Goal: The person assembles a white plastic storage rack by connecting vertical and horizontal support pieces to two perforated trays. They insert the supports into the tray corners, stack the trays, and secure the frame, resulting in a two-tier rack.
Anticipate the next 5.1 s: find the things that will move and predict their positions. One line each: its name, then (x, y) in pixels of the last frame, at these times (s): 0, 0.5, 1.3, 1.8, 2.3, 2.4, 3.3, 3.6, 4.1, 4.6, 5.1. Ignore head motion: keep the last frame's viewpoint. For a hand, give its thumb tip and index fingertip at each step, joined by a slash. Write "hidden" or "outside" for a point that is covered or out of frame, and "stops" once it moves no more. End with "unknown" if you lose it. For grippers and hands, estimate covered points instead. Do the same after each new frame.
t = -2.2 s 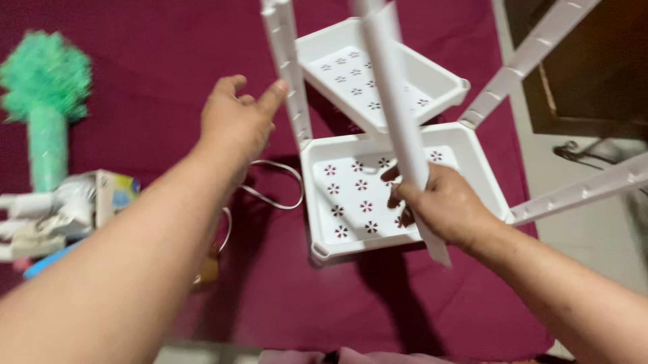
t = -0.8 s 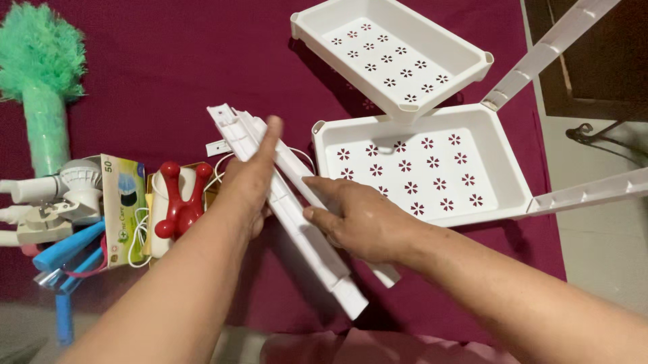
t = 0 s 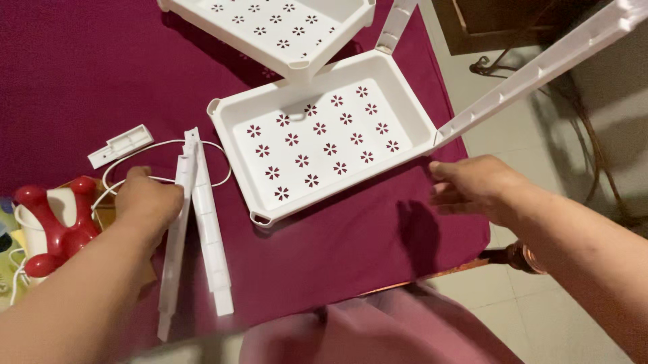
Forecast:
white plastic support post: (177, 238) (190, 172) stops
white plastic support post: (537, 73) (647, 31) (397, 155) (295, 212) (165, 218) (188, 231) (195, 203) stops
white plastic support post: (397, 22) (397, 22) (429, 8) outside (338, 77) (322, 77) (293, 97) (311, 72) (300, 48) (246, 77) (236, 74)
left hand: (174, 192)/(148, 167) (392, 205)/(382, 160) (371, 127)/(361, 145) (299, 194)/(263, 185) (175, 207)/(141, 196) (172, 171)/(137, 173) (290, 128)/(301, 113) (270, 141)/(289, 106) (263, 186)/(241, 160) (262, 192)/(253, 161) (265, 197)/(258, 168)
right hand: (432, 164)/(433, 182) (478, 117)/(475, 111) outside outside (347, 61)/(335, 36) (323, 70)/(309, 34) (311, 102)/(281, 79) (286, 63)/(288, 45) (271, 26)/(288, 47) (219, 43)/(235, 51) (204, 57)/(216, 60)

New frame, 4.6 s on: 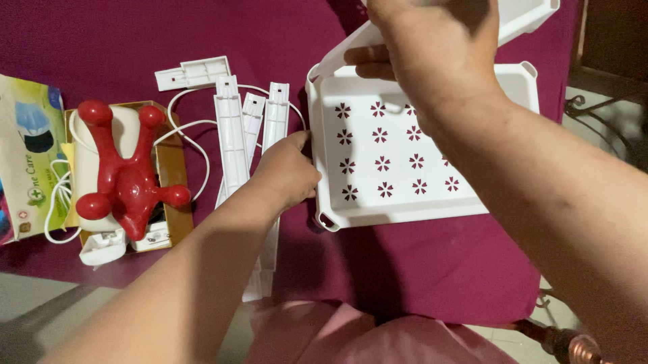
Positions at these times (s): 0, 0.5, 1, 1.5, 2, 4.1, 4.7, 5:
white perforated plastic tray: (417, 147) (419, 152) (419, 153) (420, 151) (429, 155) (432, 168) (423, 179) (422, 162)
white plastic support post: (359, 40) (343, 29) (336, 40) (326, 14) (347, 11) outside (507, 48) outside
left hand: (313, 176)/(310, 135) (314, 182)/(312, 143) (314, 183)/(306, 146) (313, 182)/(310, 152) (321, 181)/(327, 174) (388, 85)/(376, 88) (351, 100)/(347, 82) (369, 50)/(366, 16)
right hand: outside/(378, 9) outside/(344, 9) (346, 0)/(354, 21) (324, 19)/(341, 21) (332, 35)/(342, 21) outside outside unknown

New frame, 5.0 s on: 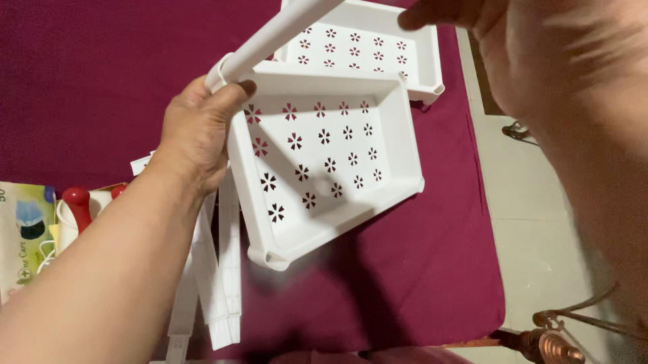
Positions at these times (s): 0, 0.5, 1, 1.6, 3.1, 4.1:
white perforated plastic tray: (322, 160) (321, 116) (314, 82) (326, 103) (299, 72) (324, 103)
white plastic support post: (289, 25) outside (490, 67) (470, 208) (491, 196) (473, 211)
left hand: (251, 89)/(249, 71) (274, 13)/outside outside outside/(258, 39) outside/(202, 10) outside/(223, 50)
right hand: outside outside (646, 147)/(597, 88) (427, 179)/(408, 207) (467, 247)/(392, 148) (462, 251)/(401, 193)

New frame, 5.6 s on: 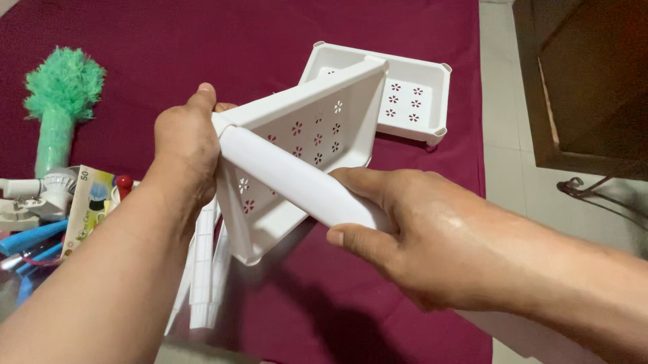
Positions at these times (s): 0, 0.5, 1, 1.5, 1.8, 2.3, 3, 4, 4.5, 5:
white perforated plastic tray: (302, 150) (305, 150) (297, 116) (283, 130) (282, 122) (278, 138) (282, 155) (302, 142) (322, 148) (329, 139)
white plastic support post: (359, 217) (342, 215) (346, 206) (403, 175) (398, 167) (339, 232) (320, 232) (313, 218) (292, 225) (322, 230)
left hand: (205, 82)/(235, 110) (213, 90)/(238, 118) (188, 50)/(221, 84) (224, 65)/(225, 56) (230, 118)/(224, 121) (180, 109)/(196, 137) (209, 116)/(219, 142) (217, 124)/(241, 131) (223, 136)/(243, 135) (221, 132)/(255, 125)
right hand: (341, 243)/(340, 203) (328, 242)/(336, 215) (299, 216)/(307, 180) (325, 152)/(321, 140) (327, 150)/(328, 138) (325, 256)/(316, 213) (316, 256)/(310, 211) (332, 249)/(327, 216) (305, 263)/(316, 241) (301, 253)/(304, 216)

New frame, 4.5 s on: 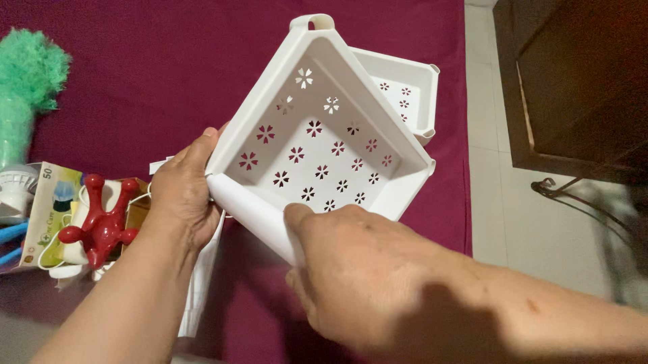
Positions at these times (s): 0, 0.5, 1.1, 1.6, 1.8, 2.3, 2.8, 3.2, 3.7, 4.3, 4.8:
white perforated plastic tray: (316, 147) (324, 138) (307, 121) (321, 109) (322, 130) (332, 196) (331, 210) (337, 200) (339, 193) (340, 191) (345, 195)
white plastic support post: (192, 283) (192, 283) (192, 283) (192, 283) (192, 283) (192, 283) (192, 283) (192, 283) (192, 283) (192, 283) (178, 215)
white plastic support post: hidden (322, 237) (464, 178) (468, 178) (482, 107) (222, 63) (148, 181) (151, 229) (146, 223) (144, 237) (159, 218)
left hand: (210, 131)/(232, 131) (210, 127)/(245, 120) (208, 37)/(246, 47) (228, 18)/(270, 24) (234, 68)/(248, 35) (227, 150)/(233, 144) (232, 225)/(235, 227) (248, 243)/(248, 245) (252, 251)/(241, 267) (251, 258)/(231, 266) (206, 281)/(178, 280)
right hand: (303, 274)/(313, 249) (299, 265)/(301, 222) (353, 135)/(321, 130) (357, 116)/(315, 109) (359, 62)/(339, 107) (291, 27)/(267, 108) (375, 245)/(377, 234) (391, 271)/(388, 258) (397, 249)/(389, 244) (401, 246)/(390, 241) (408, 263)/(398, 244)

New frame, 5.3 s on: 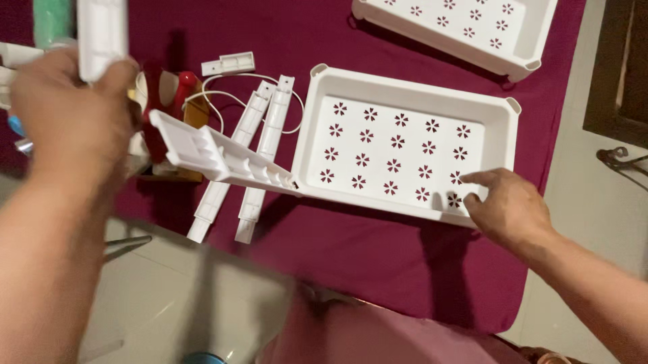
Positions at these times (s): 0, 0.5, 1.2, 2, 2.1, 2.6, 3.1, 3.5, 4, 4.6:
white perforated plastic tray: (403, 147) (403, 147) (403, 147) (403, 147) (403, 147) (386, 141) (387, 142) (385, 147) (393, 149) (392, 139)
white plastic support post: (102, 35) (235, 42) (392, 49) (404, 8) (397, 4) outside outside outside outside outside
left hand: (132, 63)/(129, 65) outside (349, 210)/(344, 201) (283, 83)/(278, 72) (286, 77)/(280, 56) (304, 83)/(315, 56) (314, 79)/(320, 58) (314, 73)/(319, 63) (323, 73)/(326, 56) (313, 84)/(320, 55)
right hand: (471, 199)/(468, 182) outside (449, 78)/(439, 87) (452, 33)/(457, 3) (433, 35)/outside (411, 8)/outside outside outside outside outside

